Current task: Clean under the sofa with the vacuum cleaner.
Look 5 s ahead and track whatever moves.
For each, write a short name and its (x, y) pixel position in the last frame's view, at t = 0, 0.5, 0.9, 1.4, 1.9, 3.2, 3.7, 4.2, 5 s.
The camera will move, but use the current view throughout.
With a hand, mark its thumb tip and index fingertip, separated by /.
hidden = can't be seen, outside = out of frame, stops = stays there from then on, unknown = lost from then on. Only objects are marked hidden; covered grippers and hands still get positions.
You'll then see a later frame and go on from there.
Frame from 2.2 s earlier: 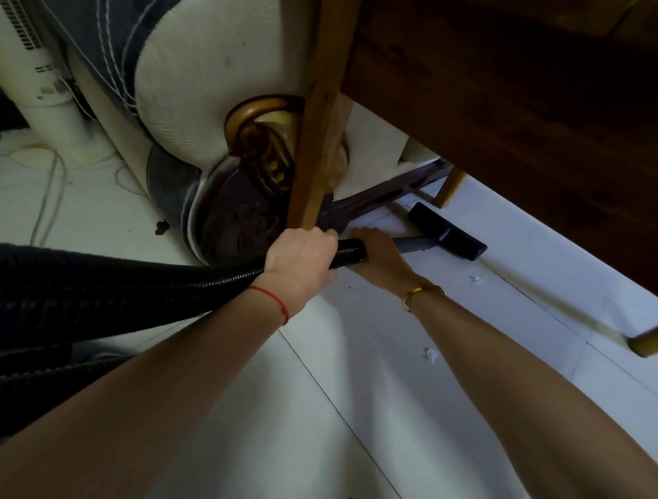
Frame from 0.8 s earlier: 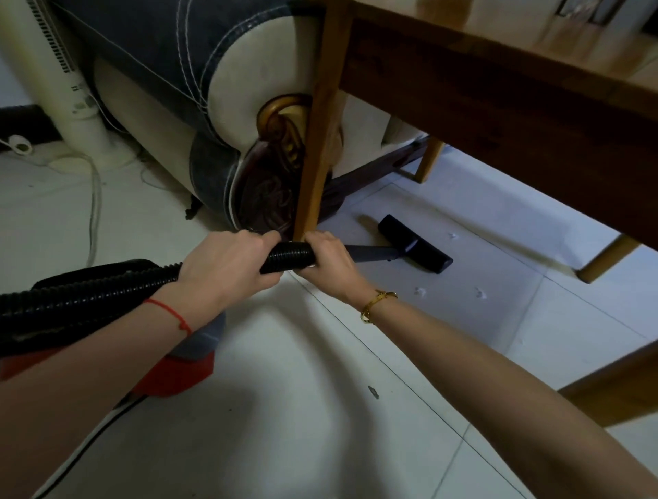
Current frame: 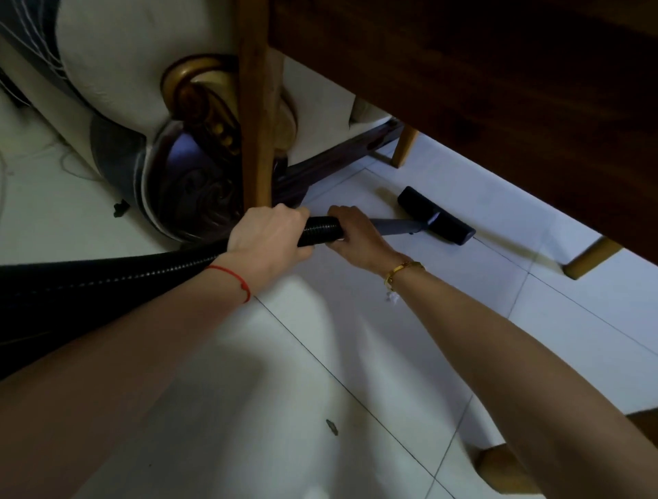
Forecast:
black vacuum hose and wand with floor nozzle: (382, 226) (392, 219) (350, 228) (276, 255) (266, 244) (338, 189) (299, 230) (259, 266) (347, 238)
left hand: (310, 236)/(299, 220) (324, 229)/(317, 211) (273, 239)/(263, 219) (177, 280)/(164, 254) (175, 274)/(154, 253) (273, 207)/(267, 193) (211, 249)/(201, 232) (140, 284)/(122, 258) (265, 252)/(257, 229)
right hand: (325, 237)/(331, 232) (339, 229)/(343, 224) (290, 240)/(293, 233) (213, 274)/(216, 264) (203, 268)/(207, 260) (290, 208)/(295, 203) (234, 247)/(245, 239) (171, 273)/(190, 269) (280, 248)/(290, 243)

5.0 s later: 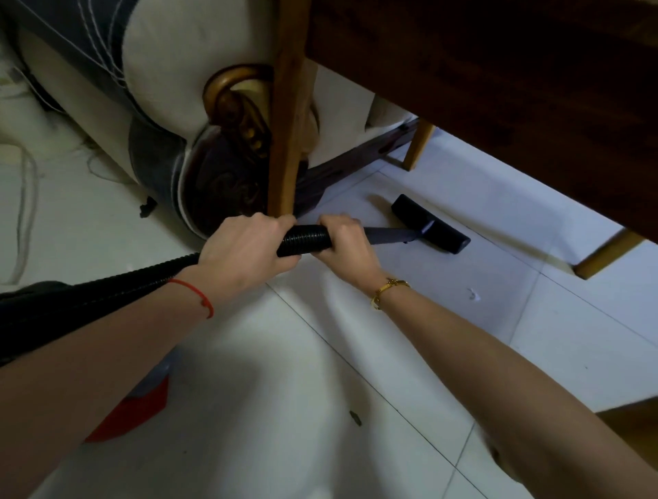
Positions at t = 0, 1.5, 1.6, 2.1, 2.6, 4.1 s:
black vacuum hose and wand with floor nozzle: (375, 236) (362, 237) (355, 242) (334, 265) (342, 251) (336, 197)
left hand: (301, 248)/(292, 227) (290, 249)/(277, 230) (279, 255)/(266, 237) (263, 286)/(244, 263) (245, 285)/(231, 256) (271, 226)/(255, 210)
right hand: (309, 245)/(319, 240) (293, 247)/(305, 240) (287, 253)/(296, 244) (258, 287)/(259, 270) (277, 274)/(275, 260) (295, 219)/(293, 205)

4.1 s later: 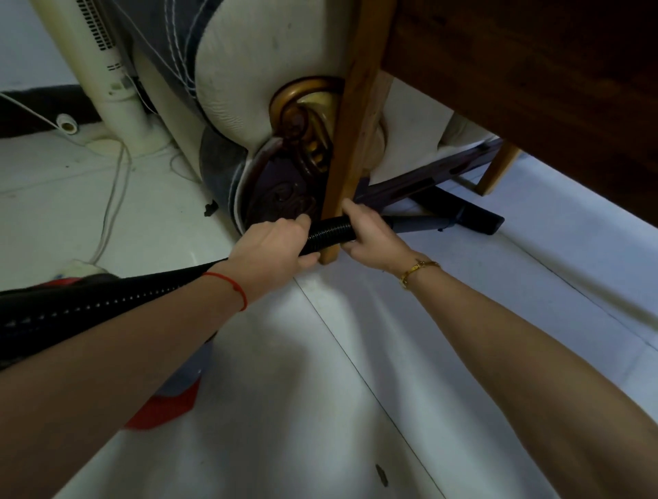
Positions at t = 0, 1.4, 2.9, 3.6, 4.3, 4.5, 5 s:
black vacuum hose and wand with floor nozzle: (394, 224) (286, 355) (482, 239) (439, 290) (422, 351) (431, 352) (502, 323)
left hand: (318, 249)/(305, 229) (132, 397)/(112, 350) (406, 251)/(397, 239) (337, 305)/(330, 275) (286, 355)/(271, 315) (299, 356)/(285, 314) (391, 320)/(378, 288)
right hand: (345, 242)/(345, 227) (200, 352)/(206, 330) (421, 243)/(425, 239) (362, 287)/(368, 282) (320, 317)/(329, 310) (332, 320)/(342, 316) (409, 298)/(418, 293)

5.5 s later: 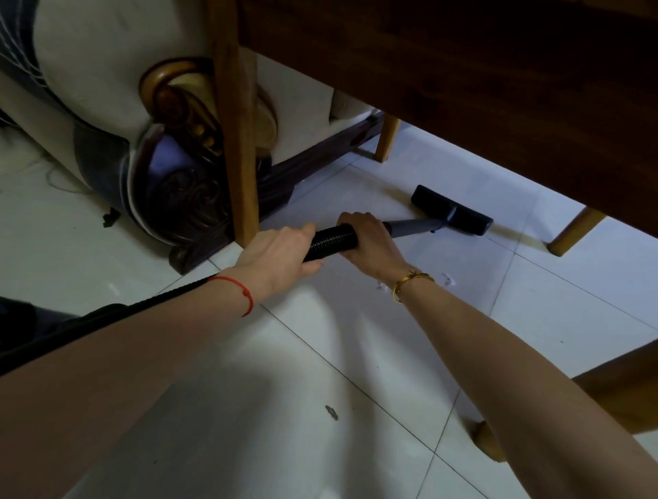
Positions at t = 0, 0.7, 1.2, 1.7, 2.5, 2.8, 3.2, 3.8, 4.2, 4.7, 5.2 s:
black vacuum hose and wand with floor nozzle: (396, 228) (352, 250) (304, 266) (284, 252) (318, 196) (319, 180) (319, 179) (293, 198) (258, 228) (210, 262) (255, 260)
left hand: (321, 255)/(308, 238) (259, 286)/(247, 260) (200, 309)/(183, 278) (180, 295)/(164, 267) (251, 230)/(235, 217) (255, 212)/(242, 200) (257, 211)/(246, 196) (221, 227)/(203, 209) (159, 265)/(137, 240) (58, 303)/(22, 276) (121, 297)/(94, 263)
right hand: (333, 241)/(340, 236) (283, 265)/(288, 258) (226, 284)/(230, 276) (209, 273)/(212, 265) (267, 221)/(267, 213) (273, 203)/(277, 199) (274, 199)/(278, 195) (241, 223)/(242, 212) (186, 247)/(190, 239) (122, 280)/(128, 260) (163, 264)/(177, 253)

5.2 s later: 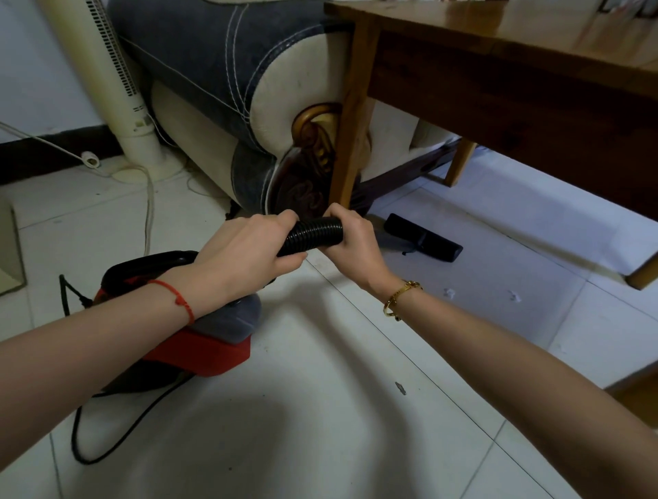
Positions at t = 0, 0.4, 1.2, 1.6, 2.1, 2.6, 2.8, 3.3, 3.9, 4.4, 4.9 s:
black vacuum hose and wand with floor nozzle: (380, 239) (426, 235) (466, 235) (450, 249) (421, 269) (407, 264) (416, 256) (459, 244) (482, 246) (446, 260) (423, 263)
left hand: (308, 248)/(294, 227) (361, 248)/(349, 230) (406, 250)/(395, 236) (384, 263)/(373, 245) (348, 287)/(336, 263) (334, 281)/(323, 257) (347, 273)/(338, 249) (396, 263)/(385, 247) (417, 265)/(409, 249) (378, 281)/(371, 260) (354, 282)/(345, 263)
right hand: (313, 239)/(325, 231) (364, 239)/(375, 235) (409, 245)/(419, 241) (390, 254)/(397, 251) (356, 269)/(365, 267) (343, 267)/(354, 264) (356, 260)/(366, 258) (406, 256)/(413, 252) (425, 261)/(435, 253) (383, 269)/(395, 265) (361, 271)/(374, 268)

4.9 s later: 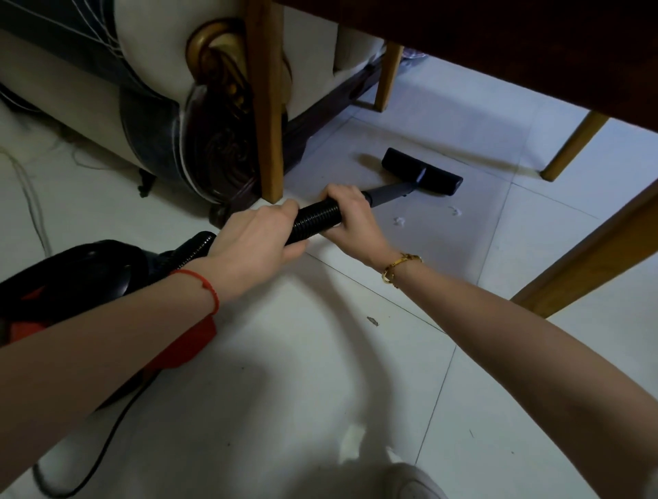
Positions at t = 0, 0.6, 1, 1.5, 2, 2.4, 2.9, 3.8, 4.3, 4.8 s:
black vacuum hose and wand with floor nozzle: (375, 197) (370, 210) (386, 218) (386, 252) (358, 275) (349, 284) (368, 268) (352, 275) (367, 224) (379, 198)
left hand: (309, 233)/(294, 214) (300, 250)/(282, 226) (310, 259)/(292, 236) (287, 290)/(266, 257) (232, 320)/(208, 278) (205, 316)/(178, 278) (235, 295)/(211, 251) (214, 324)/(192, 277) (284, 266)/(264, 239) (313, 240)/(295, 223)
right hand: (313, 218)/(326, 212) (306, 236)/(315, 224) (313, 241)/(323, 230) (294, 255)/(310, 246) (250, 268)/(267, 259) (228, 262)/(255, 250) (250, 246)/(272, 235) (235, 266)/(257, 253) (288, 240)/(300, 230) (314, 232)/(326, 220)

